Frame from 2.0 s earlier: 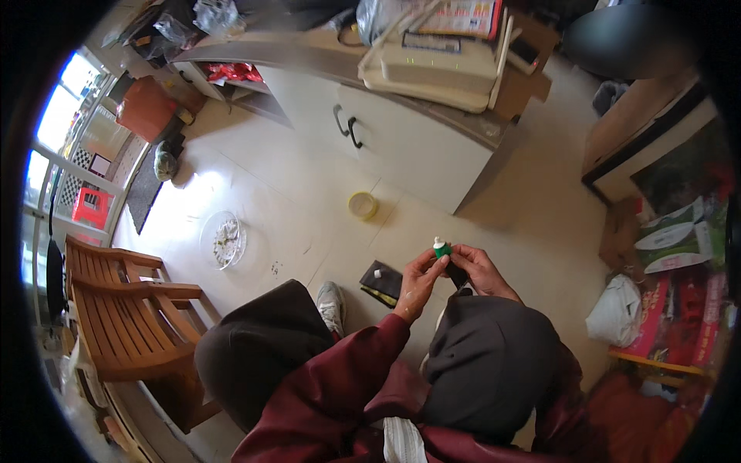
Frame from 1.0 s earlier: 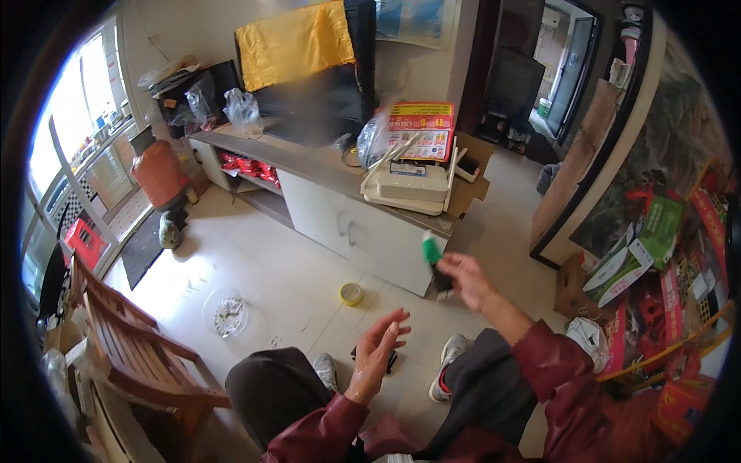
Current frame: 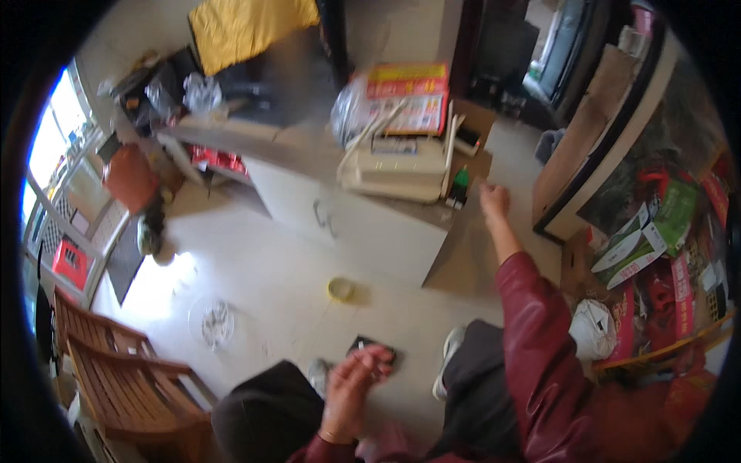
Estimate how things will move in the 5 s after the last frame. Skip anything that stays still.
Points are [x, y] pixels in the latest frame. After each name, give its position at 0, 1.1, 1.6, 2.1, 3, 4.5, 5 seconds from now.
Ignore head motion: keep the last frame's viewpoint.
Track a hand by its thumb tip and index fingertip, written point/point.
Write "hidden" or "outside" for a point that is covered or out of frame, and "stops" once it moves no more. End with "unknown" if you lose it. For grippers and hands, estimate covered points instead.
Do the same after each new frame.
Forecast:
small white tube cap: [361, 344] [413, 285] [480, 166] [483, 166] stops
left hand: [370, 355]/[386, 350] [238, 318]/[253, 316] [263, 309]/[277, 309] [255, 312]/[270, 311] [241, 320]/[249, 316] [232, 324]/[243, 320] [244, 326]/[253, 319]
right hand: [488, 187]/[494, 196] [414, 296]/[417, 294] [487, 173]/[490, 171] [498, 171]/[497, 164] [468, 274]/[463, 278] [339, 311]/[331, 282] [356, 307]/[352, 297]

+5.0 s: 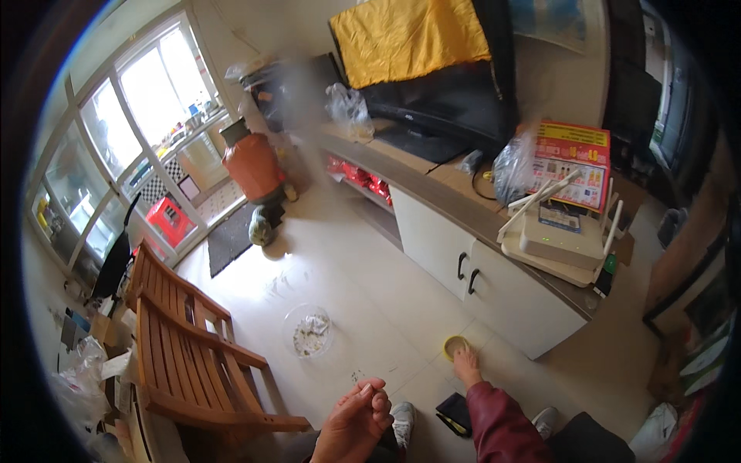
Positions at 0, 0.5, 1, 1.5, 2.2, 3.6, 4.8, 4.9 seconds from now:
yellow tape roll: [456, 347] [458, 346] [393, 343] outside hidden hidden hidden hidden
white router with antennas: [558, 238] [558, 238] [558, 238] [558, 238] [558, 238] [542, 236] [517, 239] [517, 239]
left hand: [361, 391]/[374, 385] [373, 394]/[386, 388] [354, 381]/[364, 362] [360, 383]/[370, 372] [368, 372]/[376, 358] [474, 222]/[469, 224] [541, 168]/[538, 159] [589, 193]/[585, 179]
right hand: [456, 363]/[455, 352] [455, 354]/[455, 353] [414, 345]/[418, 342] outside outside [572, 292]/[573, 279] [595, 279]/[594, 260] [592, 274]/[593, 251]

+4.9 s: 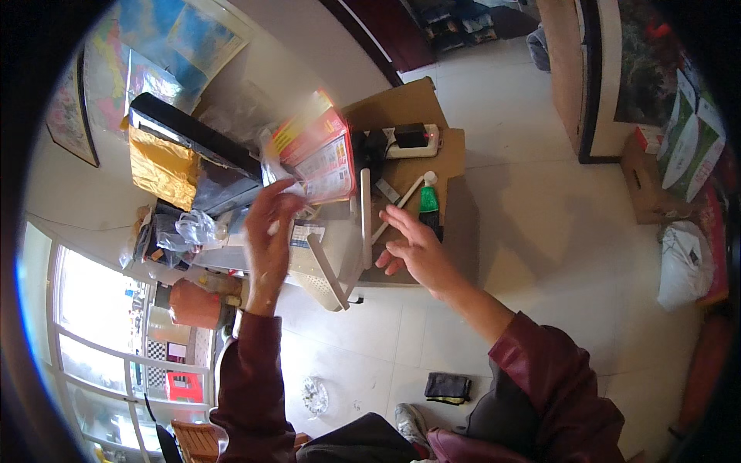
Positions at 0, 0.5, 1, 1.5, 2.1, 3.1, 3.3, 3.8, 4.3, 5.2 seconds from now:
left hand: [292, 202]/[292, 181] [346, 182]/[345, 167] [327, 202]/[330, 201] [330, 217]/[332, 208] [286, 237]/[273, 217] [318, 295]/[321, 283] [317, 296]/[320, 283] [322, 298]/[324, 287] [256, 269]/[259, 258] [383, 284]/[392, 266]
right hand: [394, 241]/[390, 209] [380, 220]/[359, 203] [395, 214]/[392, 213] [388, 215]/[388, 212] [382, 201]/[386, 199] [358, 188]/[353, 191] [356, 184]/[352, 189] [338, 196]/[345, 196] [324, 199]/[328, 195] [408, 245]/[412, 238]

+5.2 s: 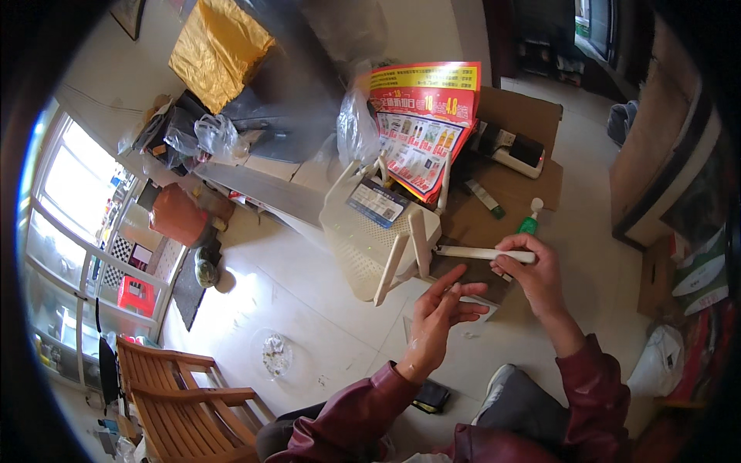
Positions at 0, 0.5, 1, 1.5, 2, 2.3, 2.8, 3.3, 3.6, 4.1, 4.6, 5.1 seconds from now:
green and black glue tube: [527, 229] [527, 229] [527, 229] [527, 229] [527, 229] [517, 247] [526, 247] [501, 224] [490, 231] [465, 238] [458, 244] [456, 247]
left hand: [456, 286]/[462, 268] [452, 287]/[457, 271] [467, 286]/[478, 294] [462, 290]/[471, 292] [454, 286]/[469, 285] [457, 286]/[470, 286] [463, 288]/[473, 302] [465, 287]/[473, 304] [452, 270]/[466, 287] [466, 290]/[477, 306] stops
right hand: [498, 258]/[503, 252] [494, 291]/[502, 279] [486, 302]/[493, 289] [474, 310]/[482, 293] [537, 246]/[541, 247] [531, 227]/[543, 239] [524, 233]/[538, 248] [500, 230]/[499, 222] [493, 238]/[491, 228] [480, 236]/[473, 229] [474, 240]/[467, 235] [467, 252]/[460, 242]

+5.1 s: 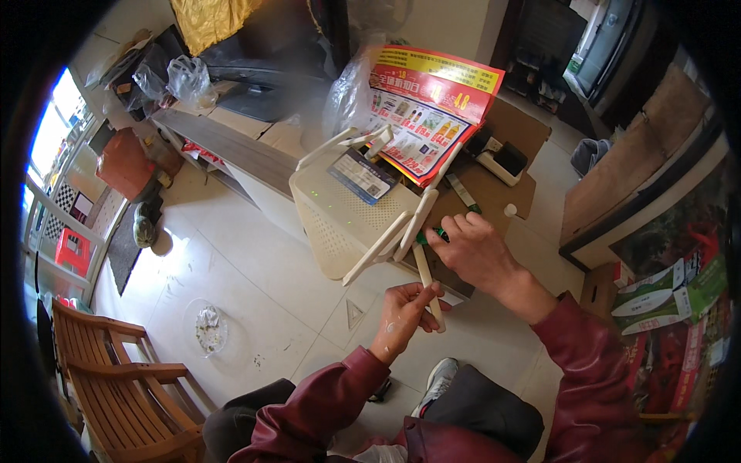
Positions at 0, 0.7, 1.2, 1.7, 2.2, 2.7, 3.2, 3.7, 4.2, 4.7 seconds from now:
green and black glue tube: [434, 236] [448, 221] [453, 230] [461, 248] [470, 262] [425, 322] [431, 325] [450, 322] [445, 329] [458, 329]
small white tube cap: [511, 210] [511, 210] [511, 210] [511, 210] [511, 210] [511, 210] [511, 210] [511, 210] [465, 274] [473, 319]
left hand: [436, 281]/[443, 298] [432, 283]/[438, 298] [429, 282]/[440, 297] [424, 285]/[434, 299] [420, 286]/[419, 294] [432, 318]/[434, 297] [445, 329]/[438, 305] [465, 325]/[460, 312] [440, 307]/[459, 312] [454, 327]/[463, 324]
right hand: [445, 243]/[439, 232] [459, 222]/[452, 215] [474, 237]/[455, 225] [467, 255]/[453, 254] [479, 264]/[463, 261] [454, 325]/[457, 293] [456, 332]/[456, 303] [512, 236]/[528, 207] [475, 274]/[481, 230] [479, 323]/[478, 271]

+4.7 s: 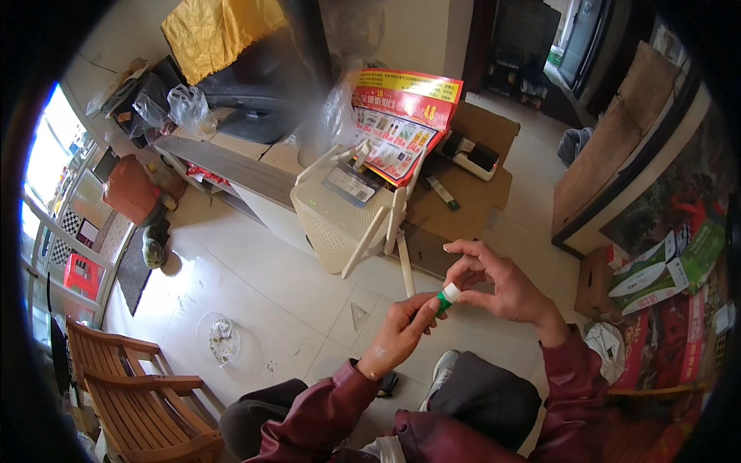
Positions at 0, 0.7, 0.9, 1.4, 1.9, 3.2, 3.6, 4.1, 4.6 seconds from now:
green and black glue tube: [441, 304] [442, 307] [445, 307] [469, 259] [474, 190] stops
small white tube cap: [452, 293] [464, 293] [463, 297] [485, 240] [498, 199] stops
left hand: [437, 303]/[447, 302] [457, 311]/[453, 294] [460, 314]/[454, 290] [461, 309]/[486, 291] [407, 283]/[400, 275] [413, 277]/[416, 278] [412, 279]/[412, 277] [413, 280]/[412, 280] [411, 272]/[412, 275]
right hand: [458, 297]/[450, 251] [464, 287]/[464, 247] [464, 291]/[466, 254] [496, 258]/[496, 245] [507, 196]/[523, 184] [425, 243]/[408, 234] [415, 255]/[403, 237] [414, 264]/[405, 234] [434, 252]/[404, 231]

